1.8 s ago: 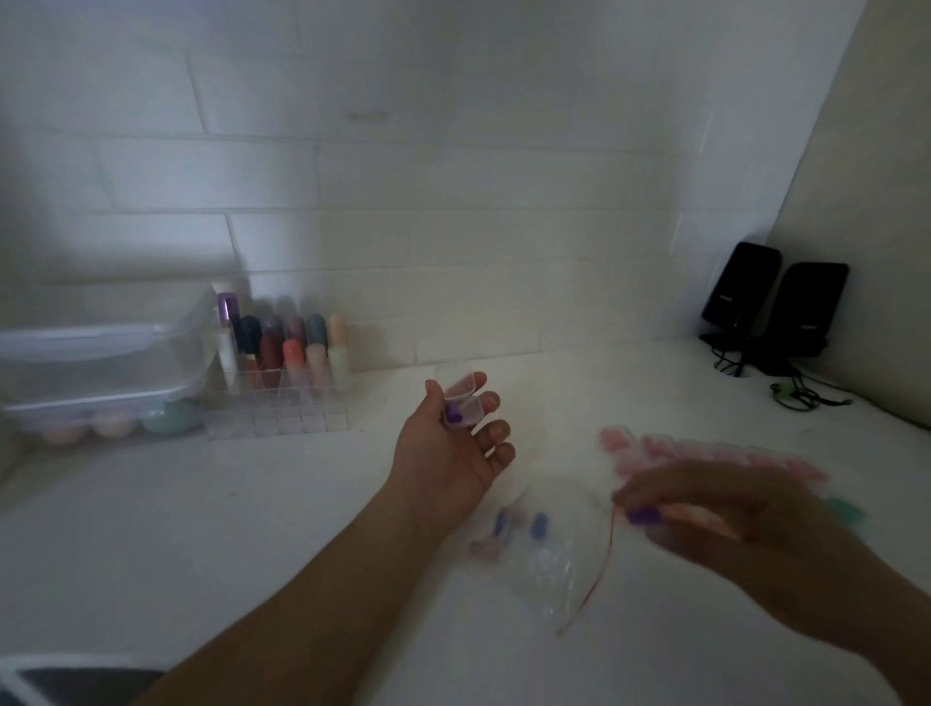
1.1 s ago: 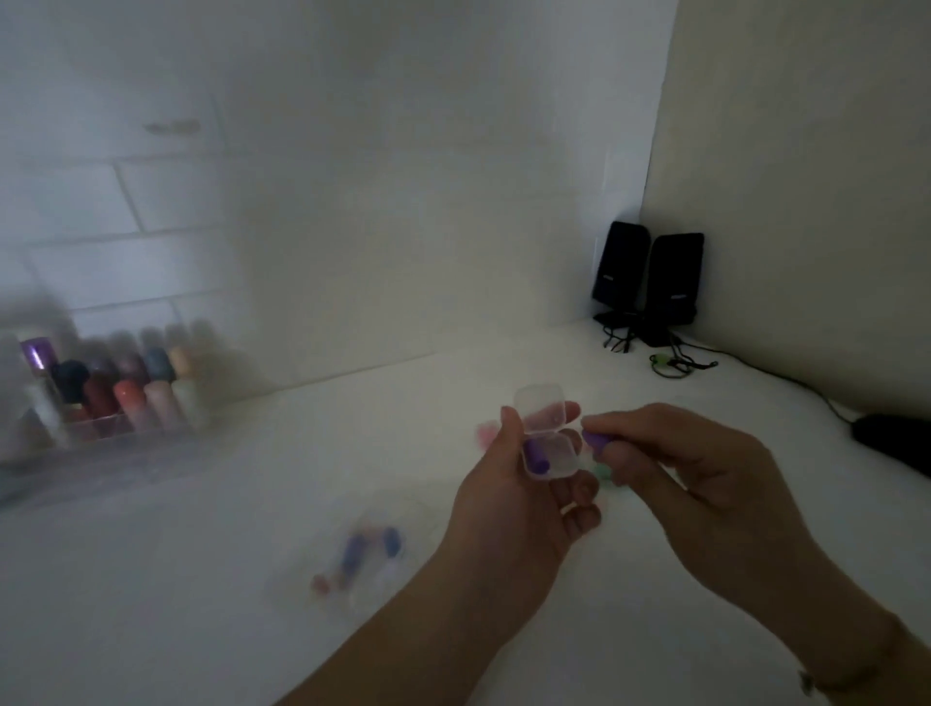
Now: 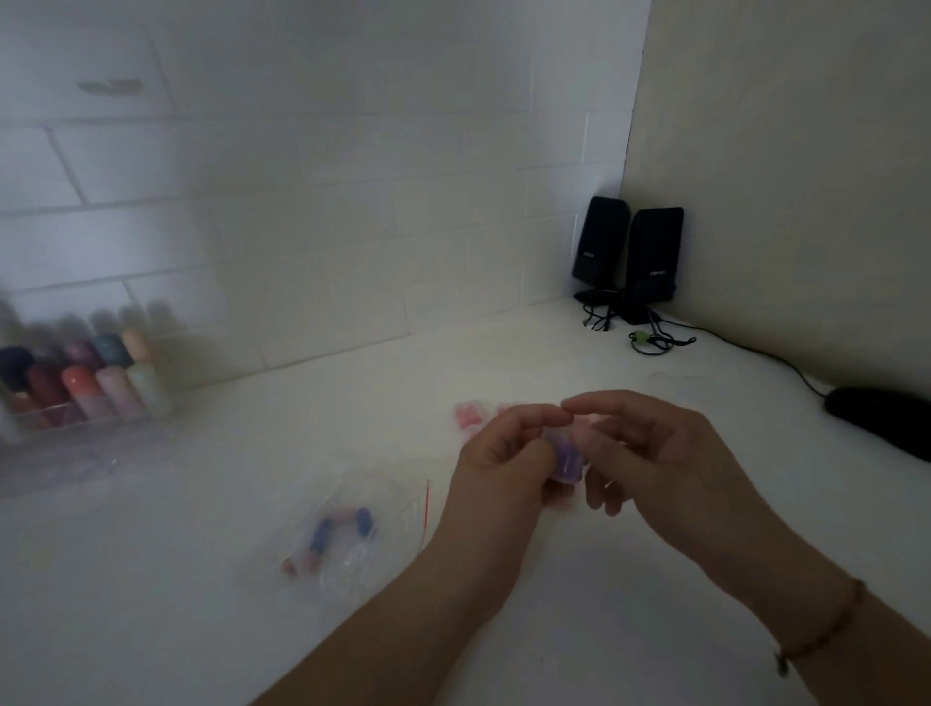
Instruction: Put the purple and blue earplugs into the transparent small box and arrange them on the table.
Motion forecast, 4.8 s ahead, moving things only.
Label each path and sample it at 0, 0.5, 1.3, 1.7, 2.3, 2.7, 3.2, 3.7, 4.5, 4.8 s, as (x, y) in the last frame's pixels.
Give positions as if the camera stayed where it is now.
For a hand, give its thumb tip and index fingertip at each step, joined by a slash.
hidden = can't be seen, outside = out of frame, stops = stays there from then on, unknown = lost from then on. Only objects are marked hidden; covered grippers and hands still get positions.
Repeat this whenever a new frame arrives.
small transparent hinged box: (564, 456) (594, 432) (596, 475) stops
small transparent hinged box: hidden hidden hidden (708, 400) (595, 438) (596, 438) (577, 437) (613, 457) (280, 391) (314, 414)
purple earplug: (560, 459) (587, 433) (590, 475) stops
purple earplug: (573, 461) (600, 430) (602, 476) stops
left hand: (562, 452)/(577, 423) (587, 455)/(572, 400) (583, 481)/(580, 456) (654, 528)/(627, 524) (577, 416)/(612, 421) (606, 420)/(622, 425) (608, 438)/(602, 430) (643, 460)/(649, 439) (253, 350)/(302, 360) (291, 378)/(336, 390)
right hand: (565, 420)/(558, 412) (599, 426)/(619, 415) (650, 405)/(664, 395) (699, 407)/(708, 380) (590, 449)/(590, 413) (617, 433)/(611, 427) (607, 431)/(595, 426) (615, 451)/(591, 410) (406, 547)/(397, 541) (360, 520)/(352, 495)

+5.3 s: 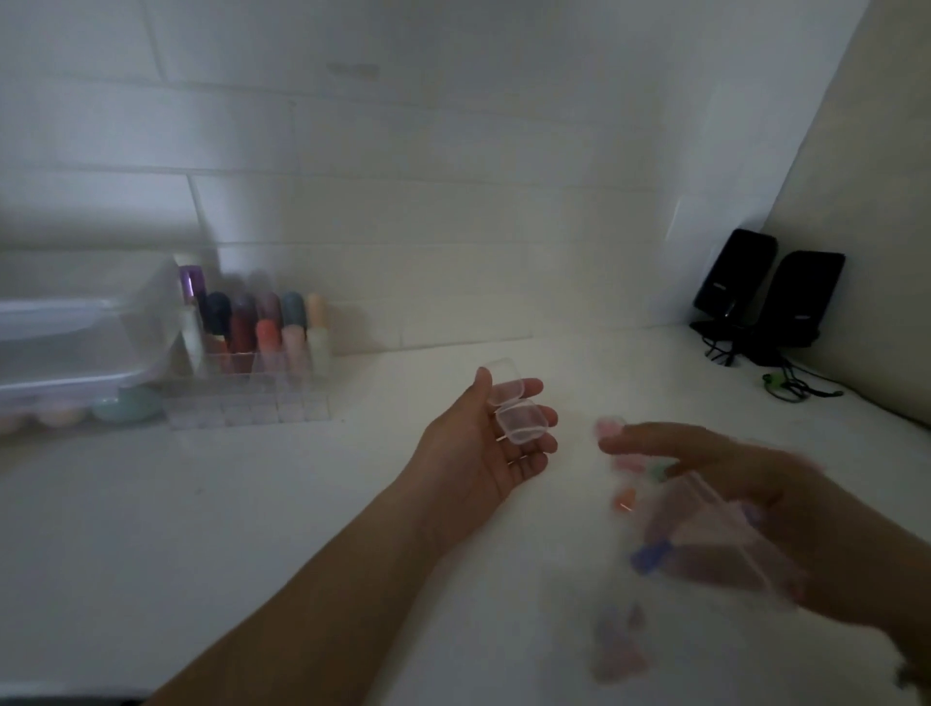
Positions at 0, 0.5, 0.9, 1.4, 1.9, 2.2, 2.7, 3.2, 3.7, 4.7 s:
small transparent hinged box: (515, 410) (506, 400) (536, 430) (565, 437) (537, 439) (527, 438) (525, 441) (521, 440) (555, 446) (568, 466)
clear plastic zip bag: (676, 575) (596, 577) (630, 602) (630, 602) (630, 602) (599, 570) (540, 569) (540, 571) (577, 591) (577, 591)
blue earplug: (650, 556) (608, 550) (767, 491) (569, 460) (536, 456) (526, 454) (525, 457) (521, 455) (547, 463) (554, 466)
blue earplug: (507, 540) (531, 577) (554, 573) (554, 573) (554, 573) (554, 573) (564, 573) (573, 572) (652, 455) (577, 466)
beige earplug: (618, 662) (506, 587) (518, 601) stops
left hand: (489, 367)/(544, 393) (479, 354)/(535, 375) (516, 385)/(567, 417) (545, 404)/(596, 438) (508, 399)/(564, 428) (498, 397)/(553, 426) (497, 402)/(558, 426) (493, 399)/(553, 425) (528, 399)/(595, 433) (571, 466)/(582, 391)
right hand: (653, 564)/(638, 544) (610, 581)/(595, 563) (794, 500)/(756, 470) (551, 474)/(584, 484) (680, 636)/(654, 634) (625, 586)/(576, 545) (541, 562)/(535, 556) (552, 569)/(558, 561) (635, 476)/(623, 446) (637, 439)/(622, 435)

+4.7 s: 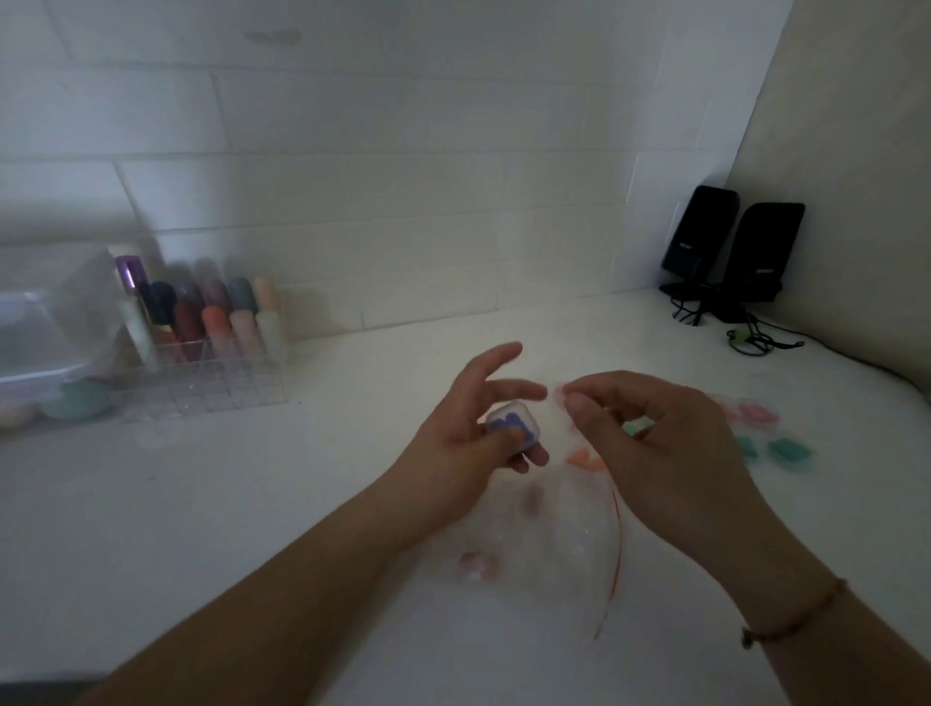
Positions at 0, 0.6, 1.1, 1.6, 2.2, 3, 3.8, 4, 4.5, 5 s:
small transparent hinged box: (512, 428) (604, 363) (794, 423) (765, 483) stops
small transparent hinged box: hidden hidden hidden (831, 392) (818, 375) (785, 333) (568, 423) (579, 425) (503, 398) (511, 406)
blue earplug: (499, 429) (595, 364) (784, 423) (755, 480) stops
blue earplug: (516, 426) (615, 364) (802, 426) (771, 484) stops
beige earplug: (531, 501) (531, 501) (531, 501) (531, 501) (531, 501) (531, 501) (531, 501) (531, 501) (531, 501) (592, 461)
left hand: (515, 429)/(524, 354) (553, 454)/(552, 380) (783, 471)/(786, 387) (739, 432)/(758, 405) (778, 392)/(780, 373) (725, 323)/(756, 335) (573, 414)/(568, 371) (584, 423)/(581, 372) (520, 381)/(529, 394) (517, 376)/(532, 400)
right hand: (572, 395)/(560, 393) (616, 359)/(608, 349) (796, 406)/(819, 418) (795, 436)/(814, 470) (891, 432)/(884, 413) (805, 340)/(805, 335) (585, 428)/(575, 429) (605, 411)/(589, 421) (623, 531)/(608, 524) (546, 522)/(530, 484)

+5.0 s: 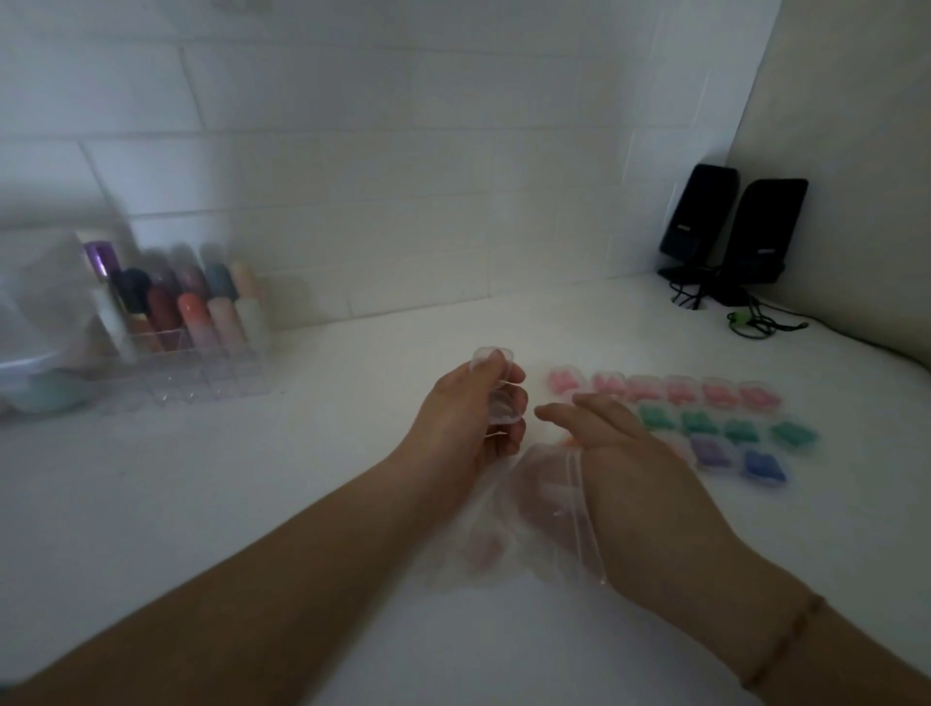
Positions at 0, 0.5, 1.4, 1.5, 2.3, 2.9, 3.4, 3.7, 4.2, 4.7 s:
small transparent hinged box: (498, 390) (509, 385) (528, 402) (513, 394) (476, 378) (491, 387) (526, 396) (518, 395) (529, 405) (538, 406)
clear plastic zip bag: (516, 527) (556, 536) (556, 536) (556, 536) (505, 537) (541, 537) stops
beige earplug: (588, 453) (676, 380) (528, 416) (517, 409) (482, 392) (485, 403) (531, 412) (524, 406) (520, 423) (527, 421)
beige earplug: (483, 550) (483, 550) (483, 550) (483, 550) hidden hidden (559, 402) (571, 398) (551, 412) (552, 415)
left hand: (505, 359)/(521, 384) (517, 348)/(536, 375) (544, 376)/(561, 389) (534, 367)/(548, 380) (464, 348)/(503, 362) (480, 354)/(520, 368) (515, 359)/(560, 383) (508, 374)/(558, 382) (514, 371)/(571, 385) (529, 379)/(572, 392)
right hand: (536, 512)/(520, 472) (684, 400)/(686, 382) (612, 398)/(617, 383) (675, 434)/(666, 423) (497, 559)/(476, 530) (668, 441)/(666, 436) (547, 423)/(551, 408) (567, 413)/(573, 385) (536, 426)/(551, 420) (581, 383)/(574, 386)

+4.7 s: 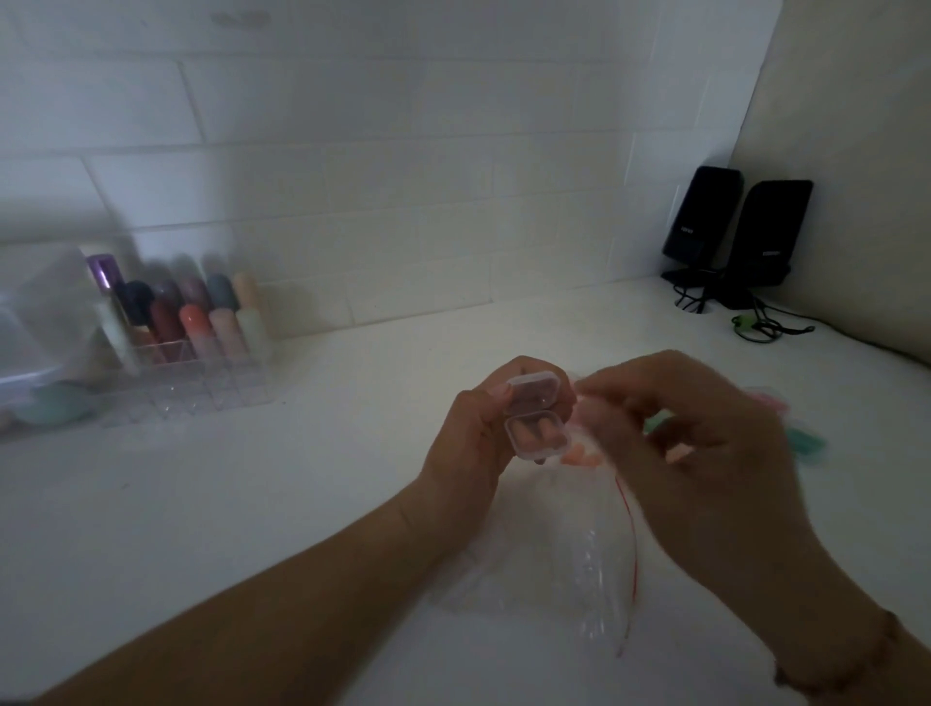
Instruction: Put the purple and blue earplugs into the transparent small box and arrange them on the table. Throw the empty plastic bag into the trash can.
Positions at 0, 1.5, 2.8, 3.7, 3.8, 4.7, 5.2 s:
small transparent hinged box: (535, 421) (821, 478) hidden hidden hidden (899, 501) hidden
clear plastic zip bag: (541, 553) (541, 553) (643, 384) (751, 411) (697, 362) (608, 416) (650, 459)
left hand: (527, 392)/(571, 405) (463, 473)/(472, 461) (528, 351)/(556, 381) (622, 411)/(630, 442) (601, 376)/(621, 409) (509, 382)/(520, 403) (549, 409)/(583, 430)
right hand: (579, 397)/(573, 400) (818, 465)/(852, 467) (727, 362)/(715, 414) (880, 291)/(777, 339) outside/(774, 341) (699, 472)/(713, 530) (722, 429)/(742, 364)

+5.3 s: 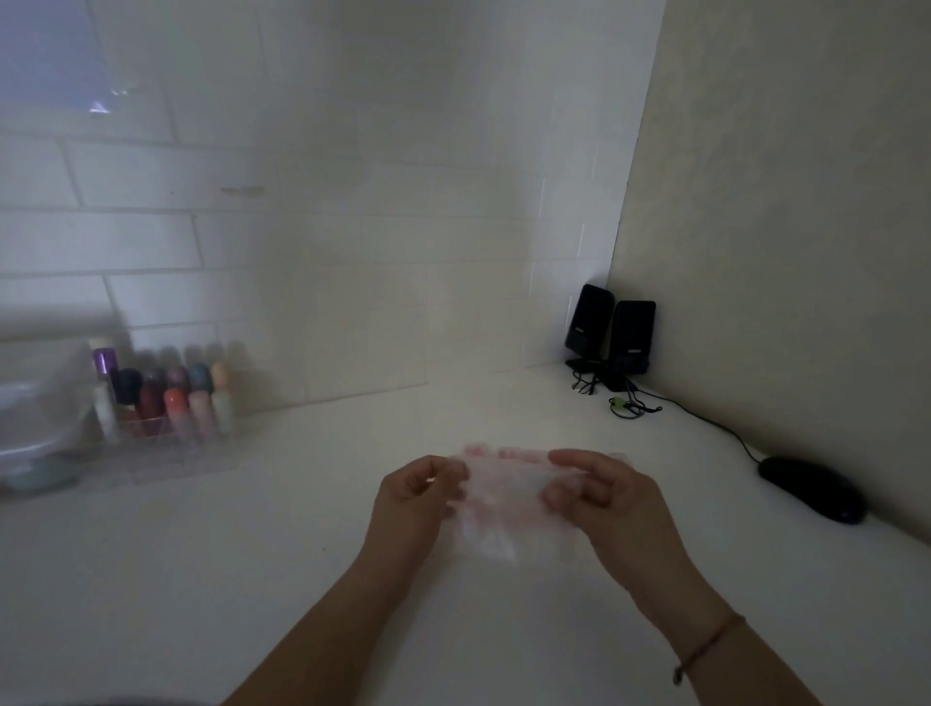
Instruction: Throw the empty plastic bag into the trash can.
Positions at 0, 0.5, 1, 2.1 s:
clear plastic zip bag: (512, 505) (543, 488) (560, 528) outside
left hand: (456, 467)/(467, 485) (493, 489)/(486, 449) (533, 538)/(535, 542) outside
right hand: (543, 497)/(544, 460) (574, 476)/(575, 450) (602, 511)/(600, 517) outside

